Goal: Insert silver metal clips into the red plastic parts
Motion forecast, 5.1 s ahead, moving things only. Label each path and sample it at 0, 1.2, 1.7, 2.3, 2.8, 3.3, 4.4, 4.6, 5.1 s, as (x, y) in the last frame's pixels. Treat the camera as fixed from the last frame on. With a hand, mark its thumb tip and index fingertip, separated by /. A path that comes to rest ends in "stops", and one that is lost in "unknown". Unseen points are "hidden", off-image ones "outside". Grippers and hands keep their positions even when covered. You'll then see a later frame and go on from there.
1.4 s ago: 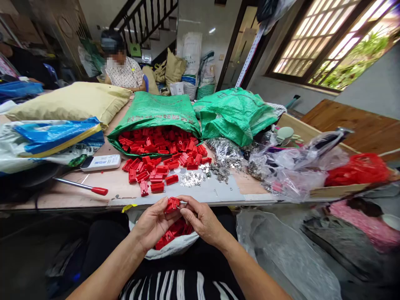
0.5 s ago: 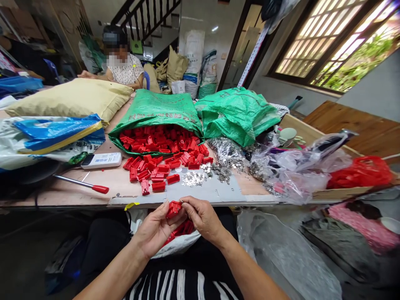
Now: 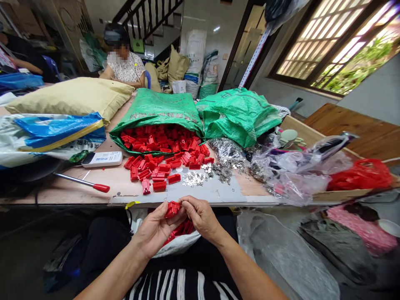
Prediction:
red plastic housing: (173, 208) (170, 195) (169, 207) (167, 208) (168, 209) (168, 210) (169, 211) (171, 211) (197, 198)
left hand: (168, 203)/(172, 201) (169, 210)/(163, 192) (174, 209)/(171, 202) (172, 210)/(169, 202) (172, 211)/(169, 203) (171, 211)/(168, 204) (174, 212)/(170, 205) (174, 210)/(170, 203) (205, 187)/(201, 187)
right hand: (182, 203)/(175, 205) (176, 192)/(174, 193) (210, 177)/(214, 173) (219, 178)/(219, 179) (218, 184)/(216, 181) (222, 180)/(220, 179) (217, 186)/(215, 182) (215, 186)/(213, 184) (212, 185)/(212, 184)

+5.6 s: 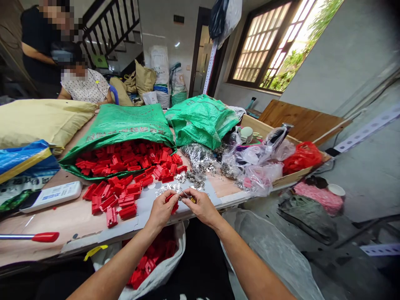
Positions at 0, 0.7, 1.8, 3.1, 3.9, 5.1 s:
red plastic housing: (174, 207) (172, 207) (156, 213) (155, 226) (153, 228) (153, 233)
small yellow-handled pick tool: (189, 197) (192, 198) hidden hidden (177, 214) (170, 221)
silver metal clip: hidden hidden hidden (210, 197) (166, 220) hidden
left hand: (182, 194)/(180, 198) (177, 193)/(175, 200) (161, 216)/(164, 204) (158, 230)/(154, 221) (158, 231)/(156, 220) (157, 234)/(157, 221)
right hand: (184, 199)/(180, 197) (186, 199)/(186, 200) (196, 193)/(196, 191) (208, 190)/(209, 187) (165, 216)/(167, 215) (157, 227)/(166, 223)

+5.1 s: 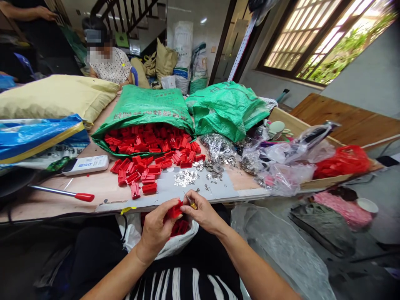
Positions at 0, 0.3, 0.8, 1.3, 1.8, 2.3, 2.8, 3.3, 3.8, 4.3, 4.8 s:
red plastic housing: (175, 211) (179, 214) (178, 214) (162, 203) (160, 203) (163, 204) (164, 206) (163, 201) stops
small yellow-handled pick tool: (191, 203) (192, 206) (193, 207) (192, 200) (191, 193) (190, 187) (182, 196) (184, 195) (173, 202) stops
small silver metal plate: hidden hidden hidden hidden (199, 176) (181, 190) (170, 200) hidden hidden hidden hidden
left hand: (178, 213)/(180, 201) (181, 217)/(184, 204) (181, 220)/(182, 209) (165, 206)/(161, 197) (163, 205)/(159, 196) (169, 207)/(165, 198) (167, 208)/(167, 198) (168, 206)/(166, 197) (165, 202)/(169, 190) stops
right hand: (179, 206)/(187, 205) (184, 211)/(188, 206) (186, 216)/(188, 209) (202, 175)/(201, 176) (200, 175)/(200, 175) (180, 189)/(181, 191) (169, 198)/(174, 202) (173, 194)/(177, 198) (176, 202)/(173, 200) (177, 202)/(175, 203) (176, 201)/(172, 200)

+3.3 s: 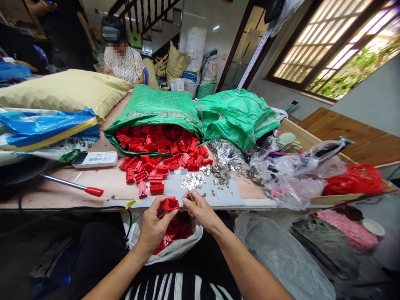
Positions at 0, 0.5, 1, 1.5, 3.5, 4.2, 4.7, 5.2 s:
red plastic housing: (157, 188) (157, 188) (157, 188) (157, 188) (157, 188) (162, 186) (174, 208) (171, 223)
small yellow-handled pick tool: (193, 200) (180, 205) (178, 204) (179, 204) hidden hidden hidden hidden
left hand: (176, 209)/(174, 200) (171, 205)/(176, 193) (172, 205)/(176, 193) (171, 206)/(175, 196) (166, 203)/(170, 199) (159, 189)/(168, 181) (173, 204)/(172, 192) (173, 217)/(175, 211)
right hand: (182, 198)/(185, 202) (182, 206)/(179, 203) stops

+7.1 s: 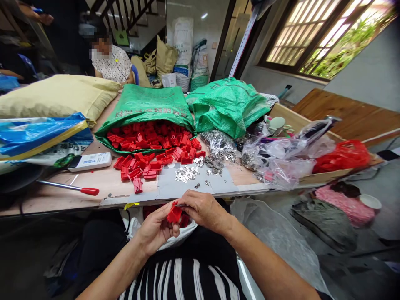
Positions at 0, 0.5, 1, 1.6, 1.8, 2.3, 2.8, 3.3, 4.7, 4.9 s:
small yellow-handled pick tool: hidden (184, 202) (189, 195) (189, 201) (189, 200) (190, 200) (189, 202) (191, 198) (192, 204) (192, 202)
left hand: (174, 206)/(179, 202) (174, 207)/(179, 202) (172, 204)/(177, 196) (172, 203)/(175, 198) (172, 203)/(174, 199) (173, 203)/(175, 198) (175, 205)/(178, 199) (175, 205)/(178, 200) (179, 215)/(179, 203) (179, 217)/(181, 203)
right hand: (183, 207)/(175, 206) (182, 207)/(178, 206) (183, 200)/(181, 201) (181, 204)/(182, 206) (181, 201)/(183, 206) (183, 202)/(184, 206) (184, 204)/(185, 208) (183, 204)/(186, 204) (182, 207)/(181, 200) (183, 209)/(182, 201)

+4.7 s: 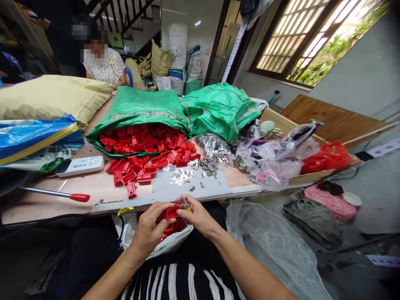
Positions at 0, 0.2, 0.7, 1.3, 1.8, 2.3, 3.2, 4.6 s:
red plastic housing: (171, 213) (172, 213) (169, 204) (165, 202) (164, 199) (168, 203) (163, 197) (164, 198)
small yellow-handled pick tool: (187, 207) (187, 205) hidden hidden (193, 182) (184, 196) (173, 200) (173, 202)
small silver metal plate: hidden hidden hidden (195, 176) (184, 185) (174, 199) hidden hidden
left hand: (174, 219)/(174, 207) (174, 221)/(175, 207) (171, 210)/(170, 198) (165, 205)/(165, 193) (166, 202)/(163, 190) (171, 206)/(172, 194) (165, 201)/(168, 190) (166, 203)/(168, 192)
right hand: (177, 211)/(176, 203) (178, 212)/(177, 204) (190, 183)/(188, 182) (196, 176)/(195, 174) (185, 186)/(185, 183) (173, 202)/(176, 198) (178, 202)/(174, 201) (177, 203)/(174, 202)

